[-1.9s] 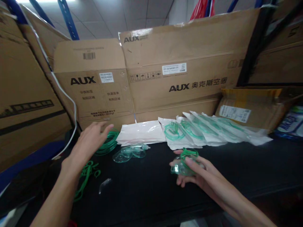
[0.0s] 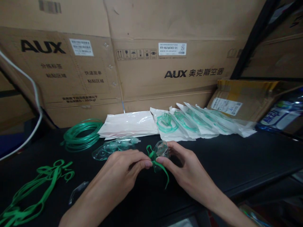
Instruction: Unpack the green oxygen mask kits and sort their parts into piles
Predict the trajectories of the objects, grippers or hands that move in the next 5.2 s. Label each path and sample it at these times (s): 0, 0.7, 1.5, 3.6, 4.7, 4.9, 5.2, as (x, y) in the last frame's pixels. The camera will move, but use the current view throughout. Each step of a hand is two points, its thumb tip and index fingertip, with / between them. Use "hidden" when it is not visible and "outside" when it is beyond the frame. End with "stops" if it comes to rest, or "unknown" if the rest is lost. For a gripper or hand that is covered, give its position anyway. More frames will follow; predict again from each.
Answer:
clear green oxygen mask: (161, 151) (164, 152) (163, 153) (165, 149) (150, 152) (151, 152) (153, 156)
green elastic strap: (155, 161) (152, 184) (159, 182) (22, 207) (24, 191) stops
metal nose clip: hidden hidden hidden hidden (143, 153) (143, 154) (145, 159)
left hand: (146, 160)/(152, 168) (156, 163)/(157, 166) (151, 155)/(152, 157) (62, 162)/(55, 152) (144, 148)/(151, 152) (145, 148)/(152, 151) (147, 153)/(151, 156)
right hand: (156, 158)/(159, 154) (158, 159)/(159, 155) (159, 162)/(159, 150) (161, 160)/(161, 144) (151, 156)/(147, 146) (152, 156)/(149, 147) (151, 160)/(157, 158)

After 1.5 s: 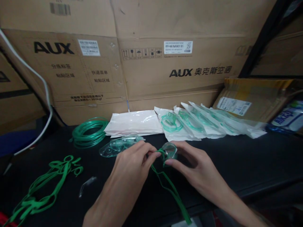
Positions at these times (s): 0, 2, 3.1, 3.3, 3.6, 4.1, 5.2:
clear green oxygen mask: (169, 152) (170, 148) (156, 150) (157, 150) (159, 154) (157, 157) (159, 158)
green elastic strap: (166, 180) (39, 197) (42, 181) stops
metal nose clip: hidden hidden (149, 151) (150, 152) (151, 157) (151, 157) (154, 158)
left hand: (157, 153)/(157, 155) (72, 157)/(66, 147) (151, 146)/(157, 151) (151, 146)/(157, 149) (153, 151)/(156, 154) (152, 148)/(156, 151) (155, 153)/(157, 151)
right hand: (165, 161)/(165, 149) (166, 159)/(166, 143) (157, 154)/(153, 144) (159, 154)/(155, 145) (157, 158)/(163, 157) (155, 161)/(152, 151) (155, 158)/(153, 152)

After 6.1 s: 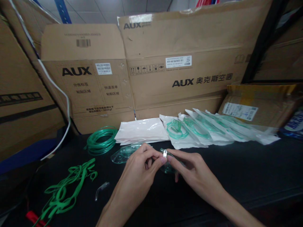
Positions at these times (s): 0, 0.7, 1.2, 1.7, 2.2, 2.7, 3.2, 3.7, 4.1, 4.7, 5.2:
clear green oxygen mask: (168, 161) (169, 161) (174, 165) (179, 169) (180, 167) (181, 167) (182, 168) (177, 172) (177, 173) (177, 173) (163, 149)
metal nose clip: (165, 154) (166, 154) (168, 157) (173, 165) (172, 165) (173, 166) (174, 166) (140, 174) (110, 188) (103, 186) (102, 189)
left hand: (164, 156)/(166, 164) (165, 157)/(167, 165) (167, 159)/(169, 148) (175, 174)/(177, 158) (174, 173)/(176, 161) (174, 173)/(179, 160) (172, 173)/(177, 163) (139, 175)/(139, 173) (109, 198)/(113, 176) (105, 188)/(104, 186) (135, 149)/(135, 144)
right hand: (166, 158)/(160, 155) (169, 157)/(160, 154) (169, 154)/(162, 157) (174, 154)/(174, 162) (177, 174)/(171, 158) (180, 170)/(172, 157) (179, 168)/(171, 158) (177, 173)/(171, 163) (177, 174)/(170, 162) (177, 175)/(170, 163) (164, 154)/(160, 144)

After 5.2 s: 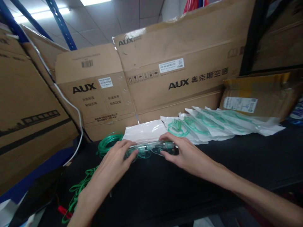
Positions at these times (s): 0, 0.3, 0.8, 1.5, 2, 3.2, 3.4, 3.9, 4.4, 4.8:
clear green oxygen mask: (162, 148) (150, 143) (146, 148) (143, 151) (145, 150) hidden hidden hidden hidden hidden
white and clear kit pouch: (260, 124) (260, 124) (260, 124) (260, 124) (260, 124) (230, 90) (182, 97) (138, 114) (146, 112) (156, 118)
coiled green oxygen tubing: hidden hidden hidden hidden hidden hidden hidden (140, 113) (150, 112) (158, 116)
clear oxygen mask with green strap: hidden hidden hidden hidden hidden hidden hidden (142, 112) (148, 109) (154, 113)
left hand: (138, 151)/(138, 146) (140, 150)/(143, 145) (140, 153)/(144, 146) (139, 157)/(142, 146) (141, 158)/(141, 141) (154, 140)/(157, 137) (172, 132)/(170, 121) (136, 120)/(138, 115) (136, 112)/(138, 108) (143, 114)/(145, 114)
right hand: (162, 153)/(159, 144) (151, 143)/(147, 135) (153, 148)/(147, 140) (150, 155)/(142, 145) (170, 120)/(167, 115) (222, 75)/(220, 78) (189, 87)/(185, 88) (162, 122)/(156, 121) (176, 114)/(169, 116) (173, 119)/(172, 120)

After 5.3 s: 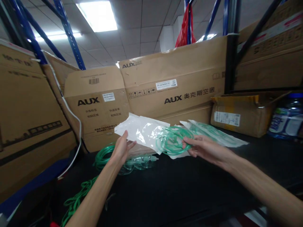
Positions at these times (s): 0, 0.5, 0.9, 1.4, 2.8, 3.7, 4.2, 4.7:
white and clear kit pouch: (142, 132) (142, 143) (144, 142) (143, 144) stops
coiled green oxygen tubing: (175, 141) (227, 140) (177, 191) (174, 189) (174, 201) (175, 208) (172, 198) (173, 206)
clear oxygen mask with green strap: (170, 138) (212, 136) (166, 176) (163, 173) (162, 187) (159, 196) (136, 191) (143, 194)
left hand: (128, 132)/(132, 130) (135, 137)/(133, 146) (145, 145)/(144, 141) (154, 146)/(154, 141) (165, 177)/(166, 180) (162, 200)/(163, 198) (145, 187)/(142, 189) (138, 172)/(137, 178)
right hand: (182, 139)/(184, 146) (242, 138)/(240, 153) (189, 179)/(193, 190) (182, 180)/(180, 172) unknown

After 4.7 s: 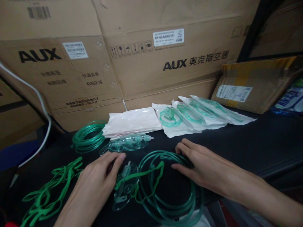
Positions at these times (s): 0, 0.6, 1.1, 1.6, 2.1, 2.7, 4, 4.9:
coiled green oxygen tubing: (169, 188) (191, 153) (177, 144) (185, 147) (186, 143) (154, 115) (80, 135) (80, 135)
clear oxygen mask with green strap: (125, 186) (125, 186) (125, 186) (125, 186) (125, 186) hidden (130, 186) (133, 142)
left hand: (126, 156)/(126, 161) (146, 150)/(142, 142) (161, 137)/(161, 141) (166, 141)/(165, 149) (181, 166)/(173, 145) (152, 122)/(153, 119) (125, 165)/(126, 167) (128, 137)/(124, 137)
right hand: (175, 161)/(176, 154) (187, 131)/(183, 127) (175, 130)/(167, 118) (187, 139)/(188, 152) (204, 120)/(210, 138) (177, 88)/(175, 109) (141, 175)/(131, 166) (144, 150)/(146, 137)

